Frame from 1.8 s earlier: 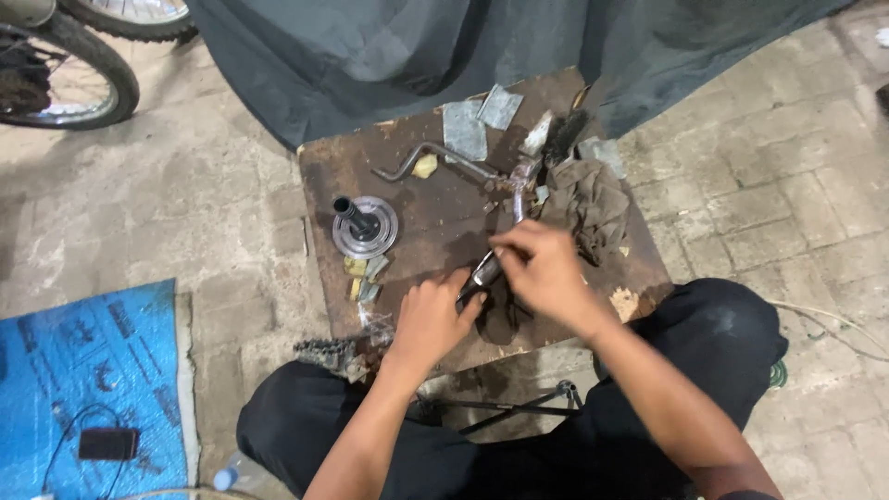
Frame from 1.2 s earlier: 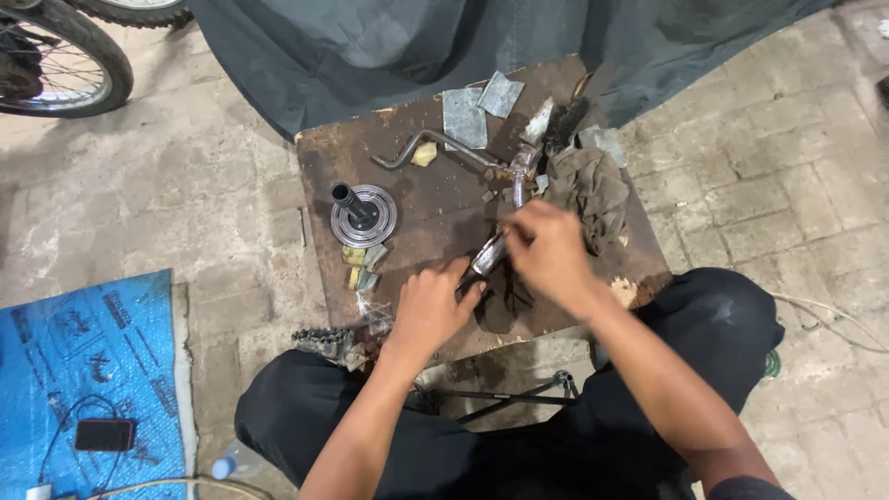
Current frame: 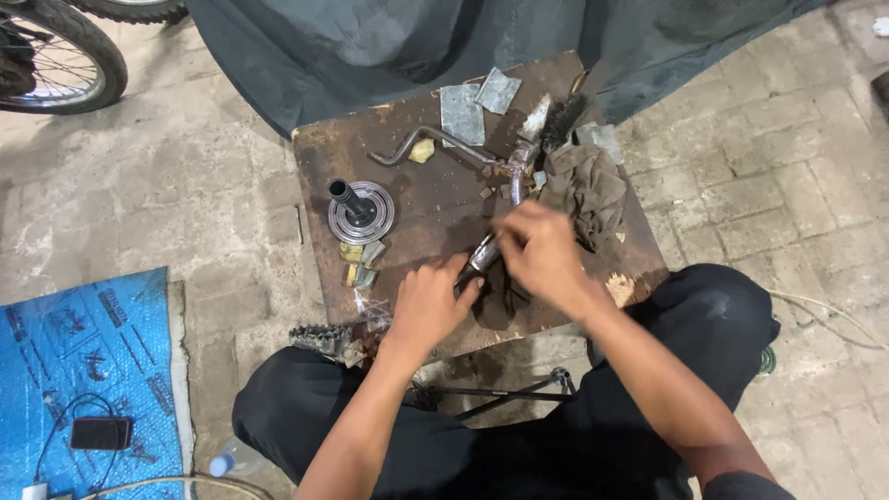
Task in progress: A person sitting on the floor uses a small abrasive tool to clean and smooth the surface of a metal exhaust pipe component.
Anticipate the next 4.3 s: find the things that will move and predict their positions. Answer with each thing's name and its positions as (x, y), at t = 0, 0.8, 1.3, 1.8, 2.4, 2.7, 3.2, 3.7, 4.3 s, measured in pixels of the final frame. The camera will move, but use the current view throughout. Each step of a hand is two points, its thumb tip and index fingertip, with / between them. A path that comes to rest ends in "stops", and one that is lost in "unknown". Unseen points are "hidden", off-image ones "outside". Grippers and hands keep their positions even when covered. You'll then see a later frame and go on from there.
right hand: (502, 233)/(493, 232) (505, 233)/(495, 232) (509, 221)/(499, 219) (510, 226)/(498, 227) (505, 228)/(502, 236) (508, 220)/(506, 227) (513, 228)/(507, 216) (502, 230)/(495, 229) (509, 220)/(505, 219)

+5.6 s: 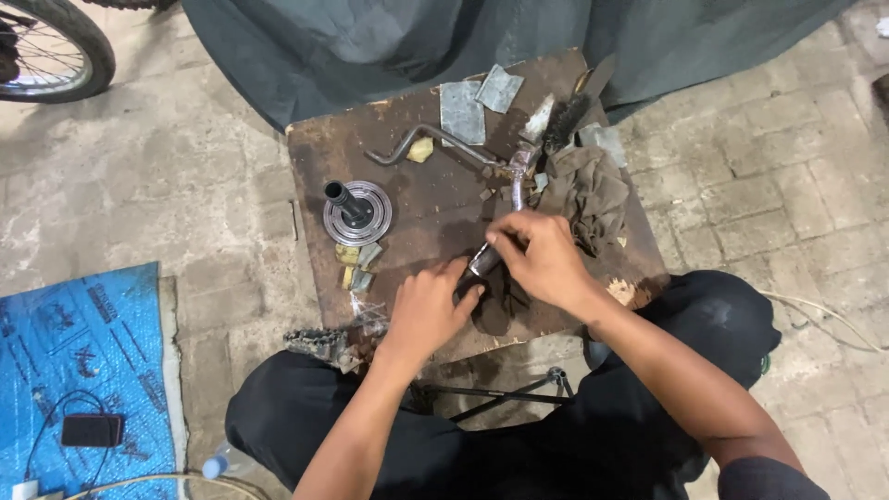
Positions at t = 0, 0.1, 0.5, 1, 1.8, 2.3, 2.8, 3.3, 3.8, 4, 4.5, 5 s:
small abrasive piece: (489, 235) (485, 239) (490, 233) (492, 231) (491, 233) (487, 235) (491, 233) (496, 229) (503, 223) stops
right hand: (495, 234)/(489, 233) (493, 239)/(489, 237) (496, 235)/(492, 233) (496, 234)/(492, 229) (493, 235)/(491, 232) (490, 239)/(488, 233) (497, 235)/(495, 230) (498, 231)/(497, 227) (507, 224)/(505, 222) (511, 219)/(509, 219) (514, 224)/(506, 220) (509, 226)/(507, 224)

